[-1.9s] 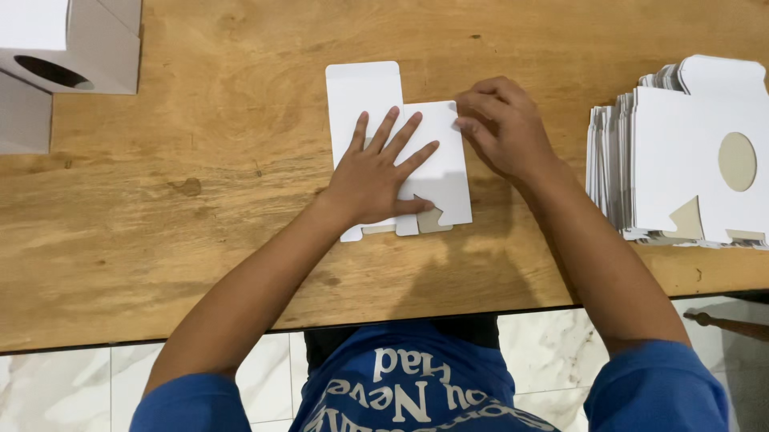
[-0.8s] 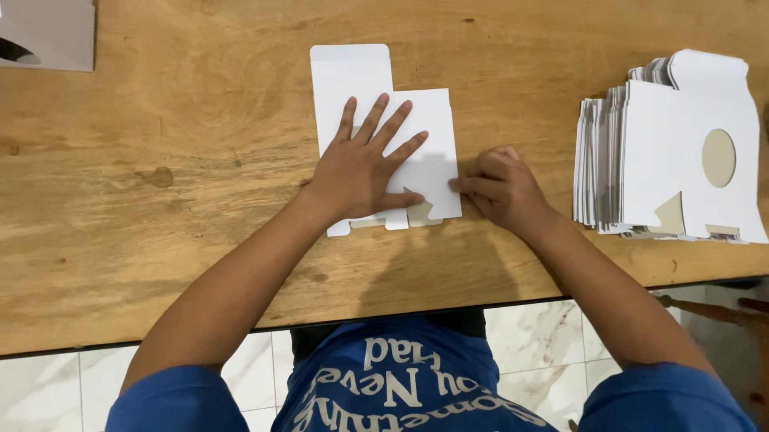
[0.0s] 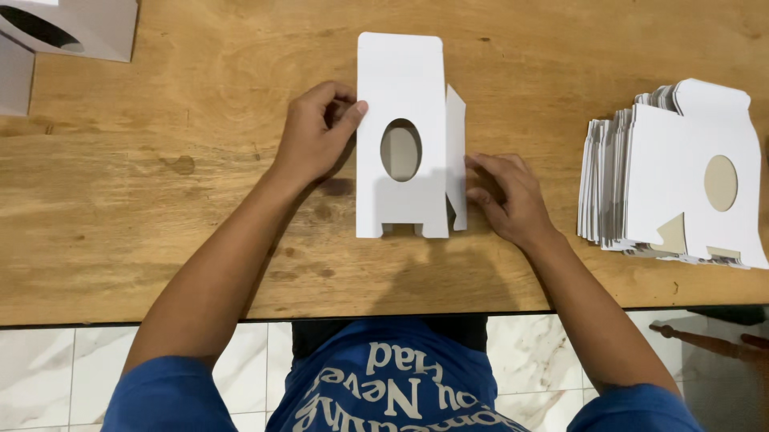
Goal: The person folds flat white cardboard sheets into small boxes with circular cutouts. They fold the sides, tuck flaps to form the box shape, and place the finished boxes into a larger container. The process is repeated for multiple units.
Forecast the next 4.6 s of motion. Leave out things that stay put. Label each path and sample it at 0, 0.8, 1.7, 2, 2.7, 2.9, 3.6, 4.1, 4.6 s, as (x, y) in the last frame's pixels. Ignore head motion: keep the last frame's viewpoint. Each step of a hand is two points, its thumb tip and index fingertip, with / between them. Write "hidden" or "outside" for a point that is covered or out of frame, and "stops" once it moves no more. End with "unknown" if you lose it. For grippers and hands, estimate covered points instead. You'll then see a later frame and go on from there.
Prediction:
white cardboard box with oval cutout: (408, 142) (439, 155) (432, 158) (428, 160) (426, 147) (424, 146) (434, 142) (433, 135) (434, 131)
left hand: (363, 105)/(360, 107) (410, 171)/(406, 98) (433, 256)/(422, 199) (428, 243)/(419, 209) (413, 212)/(425, 174) (415, 205)/(414, 182) (416, 170)/(427, 157) (421, 170)/(433, 156) (414, 169)/(436, 147)
right hand: (469, 188)/(471, 157) (481, 256)/(465, 178) (473, 249)/(458, 196) (450, 250)/(443, 194) (455, 242)/(444, 176) (470, 234)/(451, 183) (453, 174)/(447, 169) (458, 169)/(453, 176) (469, 160)/(457, 167)

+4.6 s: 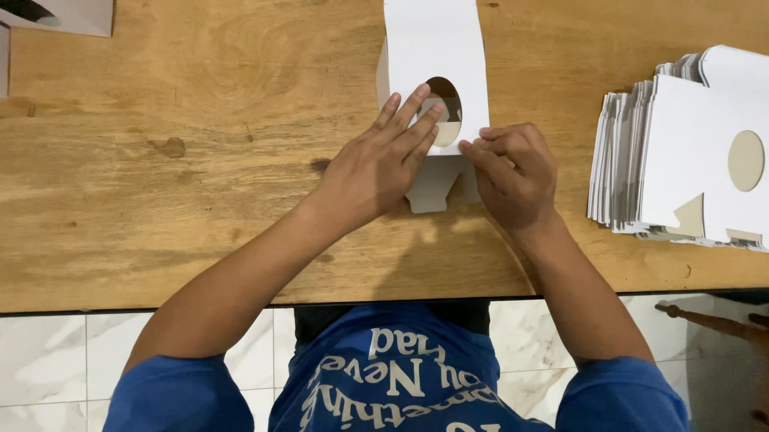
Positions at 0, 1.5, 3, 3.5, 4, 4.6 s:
white cardboard box with oval cutout: (436, 108) (442, 90) (446, 78) (434, 79) (432, 77) (439, 77)
left hand: (415, 149)/(438, 126) (444, 165)/(454, 165) (456, 176)/(431, 147) (440, 161)/(421, 161) stops
right hand: (473, 140)/(460, 147) (491, 165)/(513, 103) (456, 160)/(484, 134) (483, 134)/(463, 149) (460, 145)/(476, 153) (491, 127)/(472, 150)

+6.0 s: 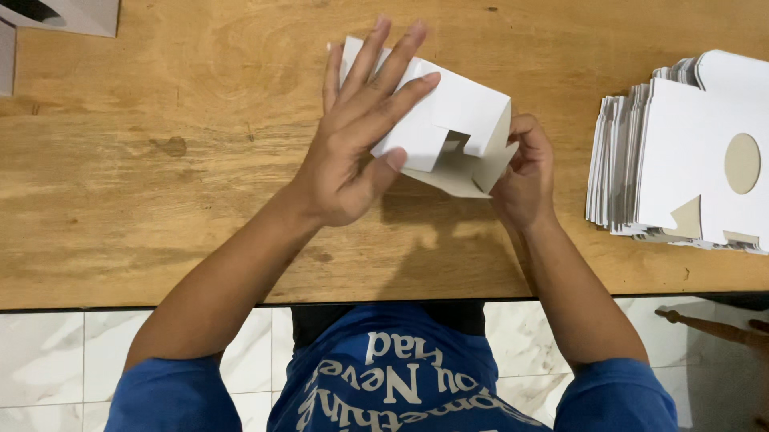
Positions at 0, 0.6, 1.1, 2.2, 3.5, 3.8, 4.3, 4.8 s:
white cardboard box with oval cutout: (433, 118) (437, 110) (444, 110) (441, 98) (455, 95) (464, 112) (459, 105) (442, 119)
left hand: (403, 152)/(437, 75) (453, 219)/(468, 107) (458, 220)/(479, 122) (436, 161)/(430, 156) (461, 174)/(449, 165) (443, 148)/(427, 78) (423, 124)/(412, 120) (427, 172)/(429, 95)
right hand: (473, 154)/(500, 145) (463, 147)/(507, 159) (468, 133)/(511, 155) (480, 168)/(500, 133) (537, 128)/(538, 121) (529, 132)/(527, 129) (503, 129)/(491, 134) (503, 143)/(477, 152)

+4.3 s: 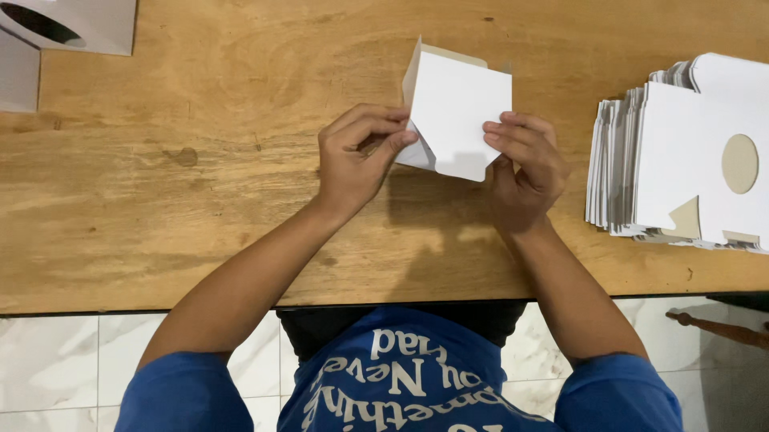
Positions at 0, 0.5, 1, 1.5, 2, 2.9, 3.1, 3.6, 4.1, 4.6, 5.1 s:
white cardboard box with oval cutout: (454, 113) (438, 127) (424, 131) (428, 117) (427, 95) (408, 95) (409, 93) (409, 87) (413, 87) (410, 85) (404, 91)
left hand: (420, 132)/(409, 129) (426, 177)/(425, 104) (415, 176)/(413, 119) (425, 186)/(426, 102) (420, 115)/(414, 62) (405, 145)/(406, 130) (403, 142)/(408, 130) (394, 137)/(406, 124) (393, 155)/(356, 52) (374, 133)/(352, 69) (405, 166)/(325, 45)
right hand: (497, 135)/(486, 140) (497, 149)/(472, 157) (427, 216)/(429, 158) (441, 160)/(451, 126) (443, 114)/(444, 78) (408, 145)/(407, 128) (418, 137)/(408, 131) (446, 131)/(443, 112) (439, 146)/(466, 103) (428, 157)/(456, 107) (430, 156)/(443, 117)

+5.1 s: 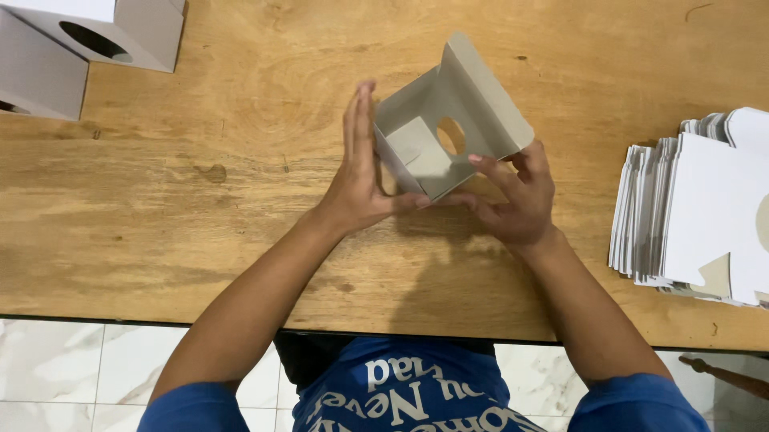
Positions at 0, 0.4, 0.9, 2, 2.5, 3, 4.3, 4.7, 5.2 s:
white cardboard box with oval cutout: (439, 132) (438, 129) (438, 125) (434, 126) (433, 129) (465, 165) (456, 135) (462, 138) (462, 139)
left hand: (435, 206)/(366, 84) (453, 205)/(461, 185) (437, 187)/(434, 161) (440, 183)/(423, 203) (441, 187)/(423, 202) (417, 193)/(419, 167) (448, 196)/(463, 185) (462, 200)/(463, 200) (443, 174)/(436, 179)
right hand: (458, 194)/(475, 158) (452, 191)/(469, 151) (457, 189)/(468, 158) (452, 172)/(460, 165) (463, 175)/(467, 171) (504, 170)/(501, 148) (471, 179)/(473, 180) (471, 178)/(489, 184) (474, 180)/(479, 174)

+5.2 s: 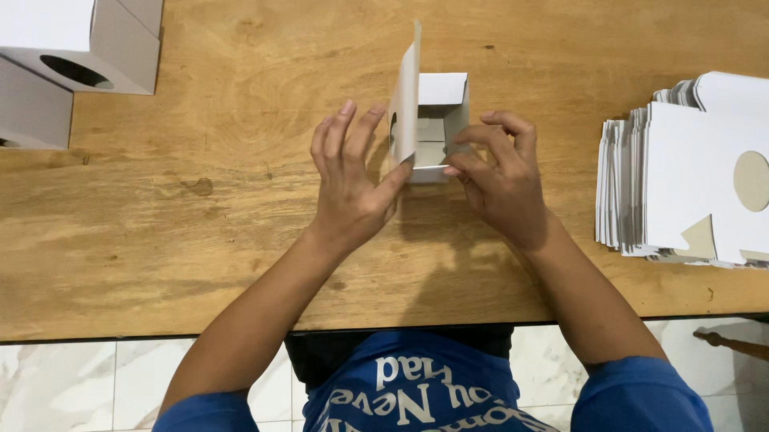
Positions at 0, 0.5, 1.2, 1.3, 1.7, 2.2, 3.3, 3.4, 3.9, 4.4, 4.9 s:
white cardboard box with oval cutout: (429, 125) (444, 130) (440, 134) (438, 135) (439, 135) (437, 130) (436, 148) (437, 148) (442, 210) (446, 221) (431, 213)
left hand: (415, 161)/(408, 166) (415, 161)/(404, 167) (432, 197)/(416, 155) (433, 205)/(408, 160) (440, 209)/(412, 148) (446, 200)/(409, 143) (416, 201)/(382, 127) (407, 158)/(376, 96) (420, 119)/(429, 124) (438, 165)/(435, 174) (425, 166)/(408, 180)
right hand: (445, 164)/(451, 158) (425, 183)/(465, 178) (424, 180)/(416, 147) (424, 180)/(419, 149) (426, 181)/(420, 150) (420, 175)/(419, 142) (509, 138)/(543, 81) (513, 124)/(549, 68) (481, 115)/(481, 126) (451, 153)/(471, 153) (507, 152)/(480, 156)

